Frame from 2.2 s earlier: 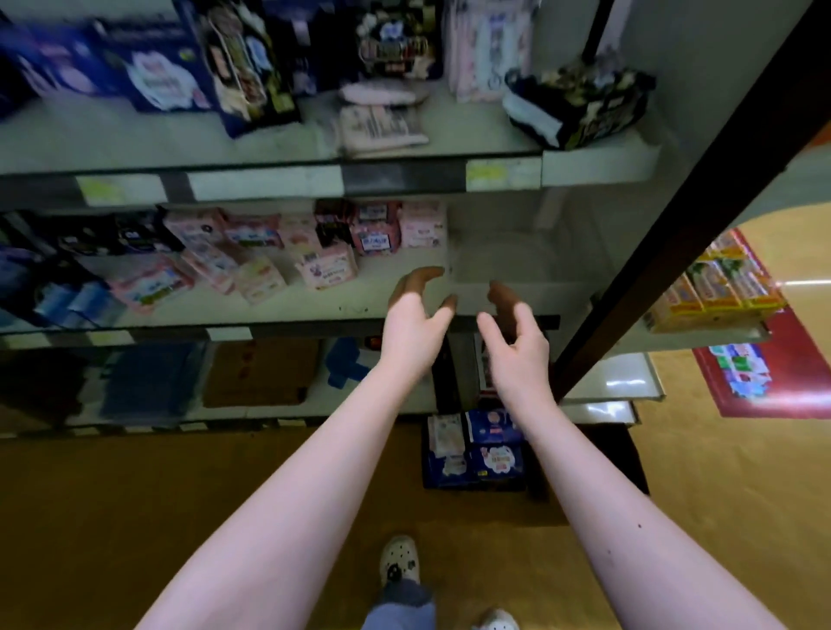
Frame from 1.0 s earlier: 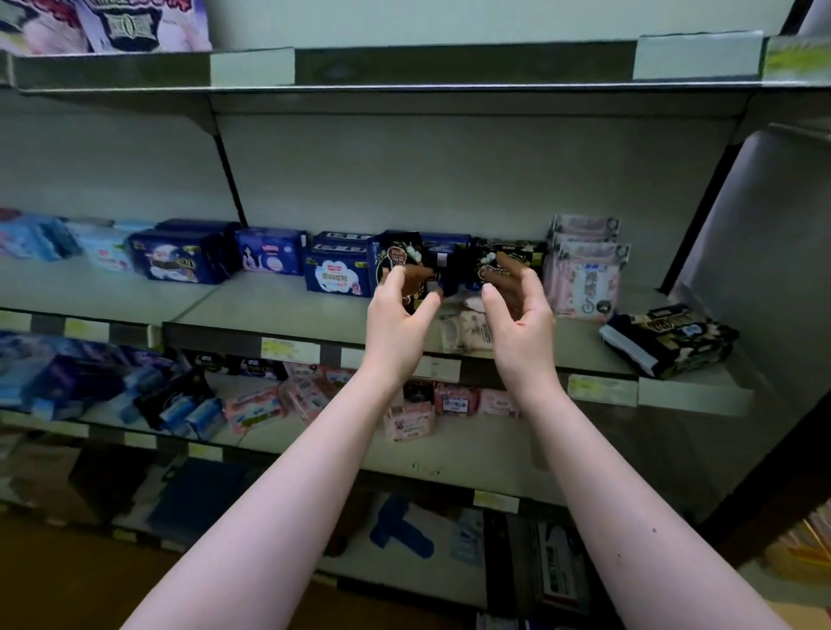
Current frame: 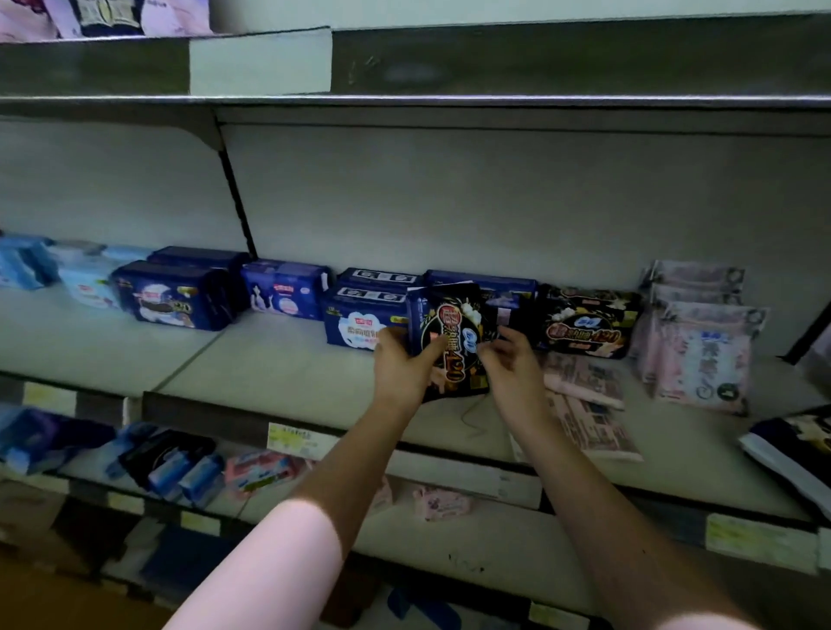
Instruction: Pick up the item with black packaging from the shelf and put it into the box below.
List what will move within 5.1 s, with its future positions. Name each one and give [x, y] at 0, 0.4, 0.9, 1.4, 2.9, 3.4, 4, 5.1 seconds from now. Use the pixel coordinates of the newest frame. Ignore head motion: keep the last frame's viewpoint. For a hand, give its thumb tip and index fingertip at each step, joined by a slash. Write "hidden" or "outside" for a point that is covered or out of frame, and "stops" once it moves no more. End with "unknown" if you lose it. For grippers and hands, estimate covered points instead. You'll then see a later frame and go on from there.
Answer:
black sanitary pad pack: [448, 340] [449, 340] [517, 328] [677, 372] [643, 526] outside outside outside
black sanitary pad pack: [795, 455] [795, 455] [795, 455] [799, 439] [782, 496] outside outside outside
left hand: [453, 334]/[416, 332] [448, 313]/[426, 325] [515, 304]/[498, 296] [694, 338]/[674, 326] [661, 525]/[640, 521] outside outside outside
right hand: [478, 340]/[494, 321] [471, 331]/[476, 322] [559, 328]/[561, 320] outside outside outside outside outside

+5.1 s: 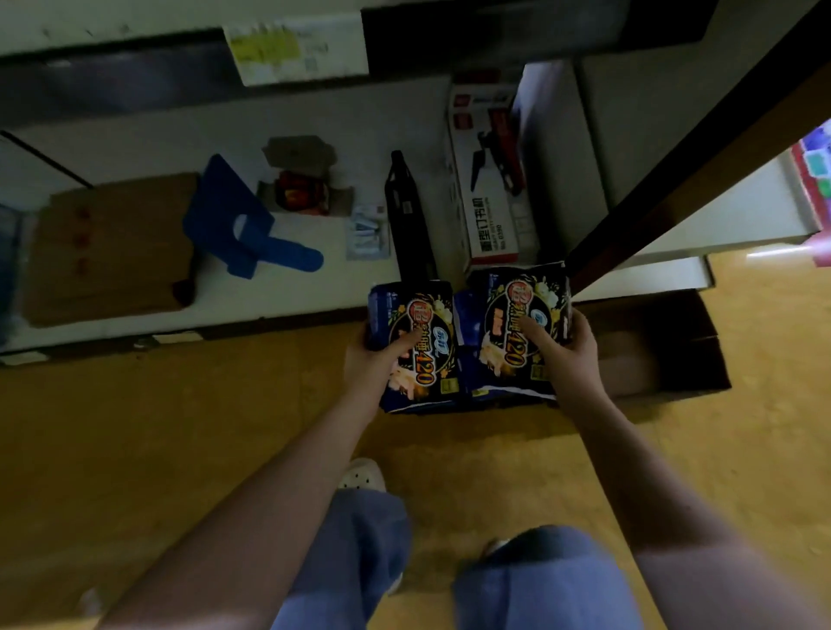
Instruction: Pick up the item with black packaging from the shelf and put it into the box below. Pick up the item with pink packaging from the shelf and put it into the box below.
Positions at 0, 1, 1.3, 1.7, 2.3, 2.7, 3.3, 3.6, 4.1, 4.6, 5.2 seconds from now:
black sanitary pad pack: [415, 347] [425, 343] [426, 342] [424, 345] [425, 327] [427, 331] [429, 330] stops
black sanitary pad pack: [518, 331] [498, 323] [500, 338] [513, 349] [525, 369] stops
left hand: [421, 333]/[400, 322] [423, 327]/[389, 322] [429, 328]/[387, 322] [422, 337]/[385, 326] [422, 325]/[392, 314] [430, 330]/[392, 318] [430, 349]/[393, 337] [444, 324]/[381, 294] unknown
right hand: [525, 320]/[547, 304] [508, 312]/[528, 300] [507, 317]/[534, 302] [529, 327]/[555, 323] [543, 355]/[567, 382] [526, 351]/[543, 382] [526, 363]/[582, 355] [551, 356]/[605, 335] unknown

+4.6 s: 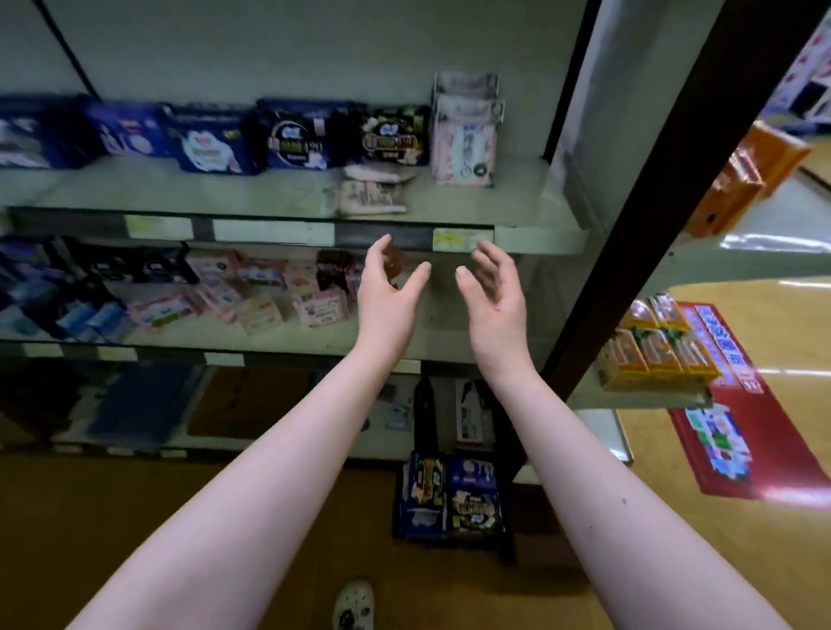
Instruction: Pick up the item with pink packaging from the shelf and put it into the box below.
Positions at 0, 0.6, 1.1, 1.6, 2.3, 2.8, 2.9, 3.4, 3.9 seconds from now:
flat pink pad packet: [370, 197] [370, 197] [370, 197] [370, 197] [368, 192] [360, 145] [350, 135] [405, 219] [434, 338]
flat pink pad packet: [378, 173] [378, 173] [378, 173] [363, 163] [374, 133] [398, 110] [408, 104] [470, 149] [512, 270]
left hand: [426, 261]/[391, 234] [406, 201]/[379, 190] [343, 168]/[336, 150] [329, 164]/[323, 152] [361, 213]/[354, 177] [339, 145]/[338, 141] [331, 130]/[330, 131] [384, 180]/[385, 191] [439, 347]/[426, 315]
right hand: [458, 268]/[472, 239] [439, 220]/[459, 185] [388, 167]/[403, 141] [371, 178]/[375, 151] [402, 145]/[398, 136] [432, 133]/[433, 119] [447, 127]/[445, 116] [530, 147]/[513, 150] [525, 282]/[528, 272]

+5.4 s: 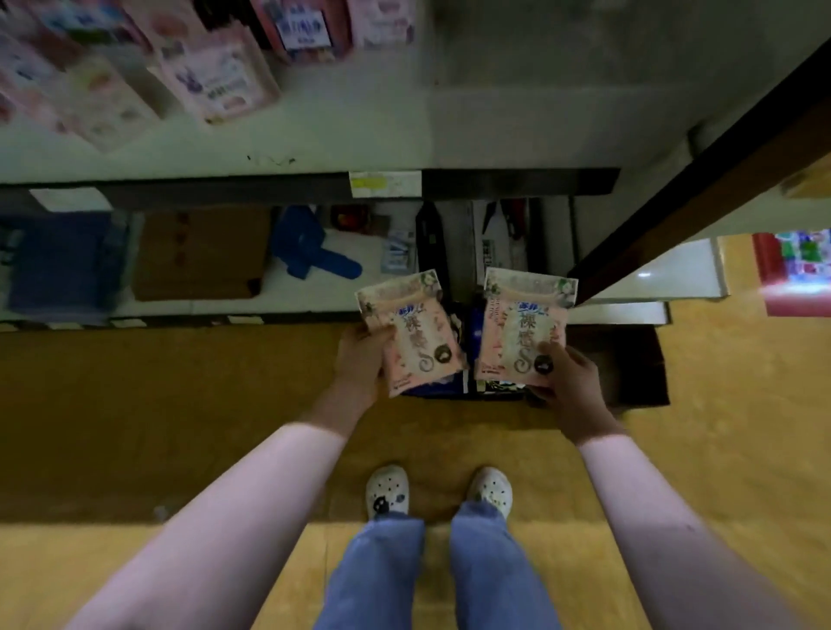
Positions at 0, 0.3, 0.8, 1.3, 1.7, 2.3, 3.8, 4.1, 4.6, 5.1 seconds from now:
flat pink pad packet: [413, 334] [418, 340] [439, 333] [437, 337] [420, 337] stops
flat pink pad packet: [525, 329] [509, 349] [503, 349] [507, 345] [500, 347] [482, 350] stops
small pink and yellow pack: [101, 104] [101, 104] [101, 104] [101, 104] [101, 104] [101, 104] [101, 104] [101, 104] [101, 104] [122, 114]
pink cotton liner pack: [217, 75] [217, 75] [217, 75] [217, 75] [217, 75] [217, 75] [217, 75] [217, 75] [217, 75] [220, 94]
left hand: [393, 330]/[394, 327] [394, 332]/[404, 334] [426, 333]/[418, 319] [432, 336]/[401, 322] [424, 336]/[404, 324] [364, 263]/[355, 247] outside outside [62, 146]/[18, 93] [125, 140]/[84, 85]
right hand: [542, 342]/[538, 341] [516, 361]/[526, 355] [501, 359]/[521, 350] [499, 366]/[528, 357] [492, 370]/[517, 355] [447, 302]/[467, 267] outside outside [170, 120]/[180, 85] [225, 115]/[205, 57]

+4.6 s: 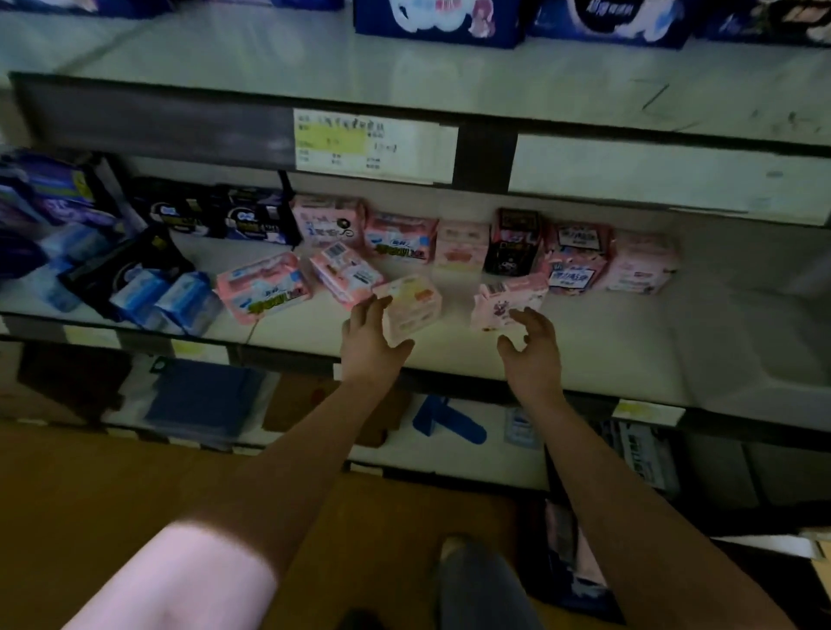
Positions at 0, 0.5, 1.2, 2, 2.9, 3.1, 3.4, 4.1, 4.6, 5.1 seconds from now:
small pink and yellow pack: [409, 307] [421, 307] [415, 372] outside outside outside outside [825, 617] [723, 575] [692, 570]
pink cotton liner pack: [509, 301] [510, 308] [533, 373] outside outside outside outside outside [760, 583] [717, 576]
left hand: [408, 340]/[386, 296] [418, 326]/[401, 284] [427, 392]/[381, 343] outside outside outside outside outside/[797, 597] [738, 587]/[703, 569] [695, 589]/[672, 562]
right hand: [503, 335]/[509, 308] [509, 323]/[506, 281] [519, 396]/[561, 367] outside outside outside outside outside [761, 579]/[767, 577] [717, 578]/[726, 572]

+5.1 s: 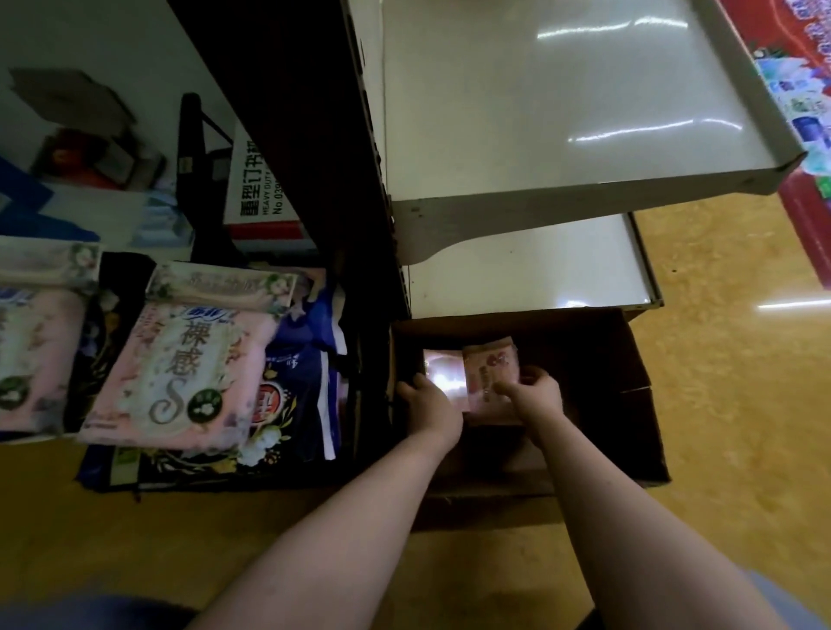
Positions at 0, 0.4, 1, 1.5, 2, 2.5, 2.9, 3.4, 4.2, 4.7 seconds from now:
small pink and yellow pack: [445, 378] [433, 370] [432, 360] hidden hidden hidden hidden hidden hidden hidden
left hand: [439, 406]/[415, 374] [453, 411]/[426, 366] [475, 370]/[456, 339] unknown
right hand: [490, 382]/[517, 371] [503, 388]/[513, 375] [534, 369]/[540, 349] unknown

